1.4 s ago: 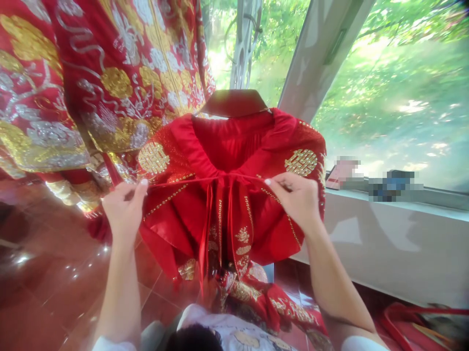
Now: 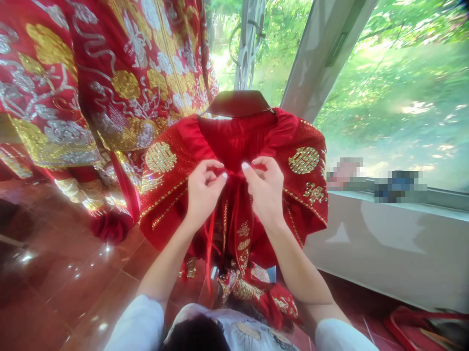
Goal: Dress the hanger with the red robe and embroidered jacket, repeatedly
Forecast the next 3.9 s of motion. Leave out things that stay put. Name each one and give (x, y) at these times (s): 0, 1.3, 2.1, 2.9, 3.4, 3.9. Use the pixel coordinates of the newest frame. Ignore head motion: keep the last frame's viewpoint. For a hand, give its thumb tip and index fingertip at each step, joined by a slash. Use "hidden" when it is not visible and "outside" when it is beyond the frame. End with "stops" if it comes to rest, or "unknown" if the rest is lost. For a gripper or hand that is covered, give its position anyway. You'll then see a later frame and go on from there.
left hand: (223, 176)/(223, 172) (235, 172)/(232, 175) (214, 173)/(217, 176) (223, 168)/(219, 165) (211, 166)/(205, 166) (218, 153)/(219, 158)
right hand: (247, 167)/(254, 167) (240, 169)/(225, 165) (258, 172)/(258, 175) (253, 169)/(257, 163) (267, 161)/(268, 160) (246, 154)/(239, 150)

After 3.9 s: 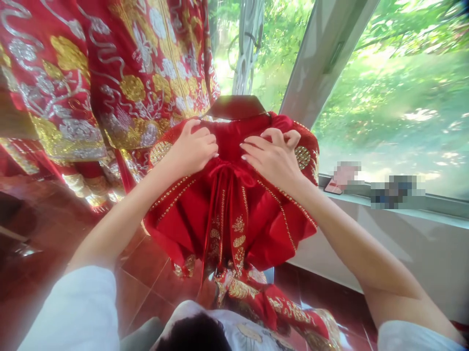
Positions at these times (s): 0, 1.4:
left hand: (216, 152)/(217, 157) (215, 116)/(209, 120)

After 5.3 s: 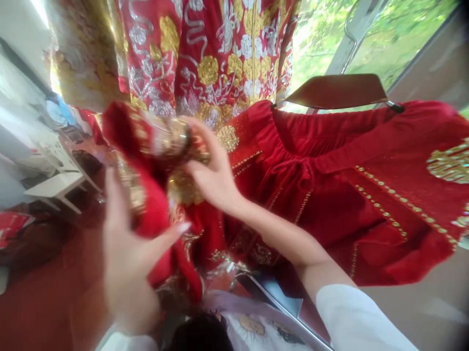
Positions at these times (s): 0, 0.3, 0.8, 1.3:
red jacket with gold phoenix embroidery: (161, 190) (151, 180) (195, 141) (211, 137)
right hand: (187, 167)/(164, 134) (171, 153)/(164, 131) (232, 103)/(227, 77) (236, 98)/(239, 90)

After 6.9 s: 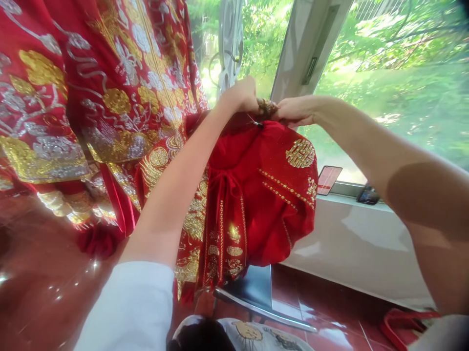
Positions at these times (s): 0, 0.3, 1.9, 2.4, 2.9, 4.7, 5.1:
red jacket with gold phoenix embroidery: (187, 200) (192, 198) hidden (196, 190) (211, 161) (229, 194) (229, 193)
left hand: (258, 118)/(257, 108) (263, 107)/(257, 107) unknown

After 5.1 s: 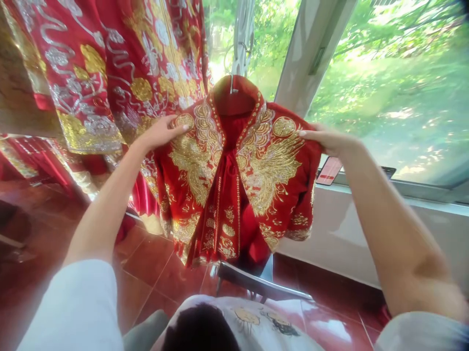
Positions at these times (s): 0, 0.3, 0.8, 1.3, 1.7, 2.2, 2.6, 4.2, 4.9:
red jacket with gold phoenix embroidery: (236, 174) (236, 168) (235, 164) (235, 164) (230, 165) (231, 173) (233, 169) stops
right hand: (288, 134)/(285, 135) (270, 153)/(291, 132) (258, 190)/(258, 168) (239, 191)/(238, 176) (255, 205)/(258, 197) (222, 198)/(218, 190) (262, 235)/(258, 237) (242, 254)/(244, 251) (239, 244)/(240, 242)

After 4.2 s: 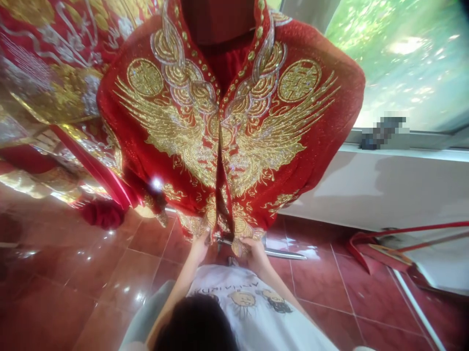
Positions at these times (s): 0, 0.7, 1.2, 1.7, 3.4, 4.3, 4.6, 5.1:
left hand: (211, 228)/(208, 228) (229, 228)/(223, 224) (227, 227)/(217, 220) (231, 227)/(225, 231) (226, 228)/(220, 224) (224, 230)/(221, 230) (222, 231)/(219, 228) (219, 230)/(217, 233)
right hand: (240, 237)/(241, 232) (236, 230)/(237, 225) (232, 233)/(235, 220) (233, 230)/(237, 223) (232, 227)/(236, 220) (240, 230)/(257, 221) (224, 238)/(227, 245) (221, 230)/(226, 235)

